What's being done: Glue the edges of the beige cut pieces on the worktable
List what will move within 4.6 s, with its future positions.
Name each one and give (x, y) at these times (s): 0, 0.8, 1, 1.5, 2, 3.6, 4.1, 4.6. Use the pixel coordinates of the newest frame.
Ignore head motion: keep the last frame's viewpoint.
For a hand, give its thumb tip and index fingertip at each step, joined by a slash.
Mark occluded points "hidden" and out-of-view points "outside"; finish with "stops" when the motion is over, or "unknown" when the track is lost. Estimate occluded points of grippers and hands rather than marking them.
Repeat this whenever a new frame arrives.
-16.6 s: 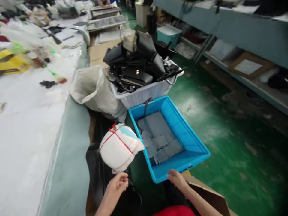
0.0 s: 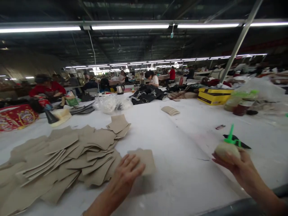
small stack of beige cut pieces: (142, 162) (144, 172) (144, 166) (141, 161) (144, 163) (142, 163) (143, 162) (140, 160)
glue squeeze bottle with green nozzle: hidden (192, 148) (221, 124) (240, 111) (226, 139) (192, 161) (192, 164) hidden
left hand: (136, 170)/(144, 165) (150, 189)/(148, 170) (149, 180)/(147, 165) (150, 171)/(145, 158) (150, 178)/(145, 168) (149, 176)/(148, 171) (149, 177)/(148, 170) (147, 164)/(149, 163)

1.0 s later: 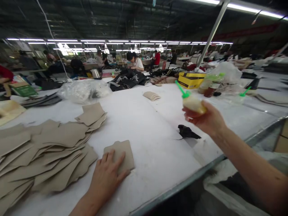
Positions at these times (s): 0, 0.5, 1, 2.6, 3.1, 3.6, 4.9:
small stack of beige cut pieces: (120, 156) (117, 152) (119, 154) (117, 154) stops
glue squeeze bottle with green nozzle: (194, 106) (211, 91) (196, 119) (166, 144) (165, 148) hidden (152, 146)
left hand: (125, 169)/(124, 154) (126, 160)/(122, 148) (125, 168)/(121, 158) (123, 167)/(123, 161) (124, 167)/(124, 160) (122, 154)/(126, 152) (127, 153)/(134, 148)
right hand: (200, 103)/(187, 103) (219, 88)/(204, 87) (197, 119)/(191, 117) (168, 135)/(161, 140) (162, 147)/(160, 138) unknown

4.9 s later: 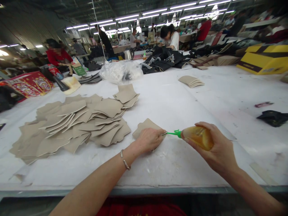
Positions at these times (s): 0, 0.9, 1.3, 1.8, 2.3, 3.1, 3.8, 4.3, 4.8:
glue squeeze bottle with green nozzle: (197, 137) (197, 142) (199, 142) (199, 141) (192, 153) (196, 151) (195, 152) (197, 148) (192, 150)
right hand: (187, 138)/(195, 125) (190, 141)/(197, 129) (191, 143)/(199, 130) (191, 144)/(201, 132) (186, 151)/(192, 139) (187, 155)/(194, 142) (187, 154)/(193, 142) (191, 150)/(199, 138) (188, 150)/(194, 137)

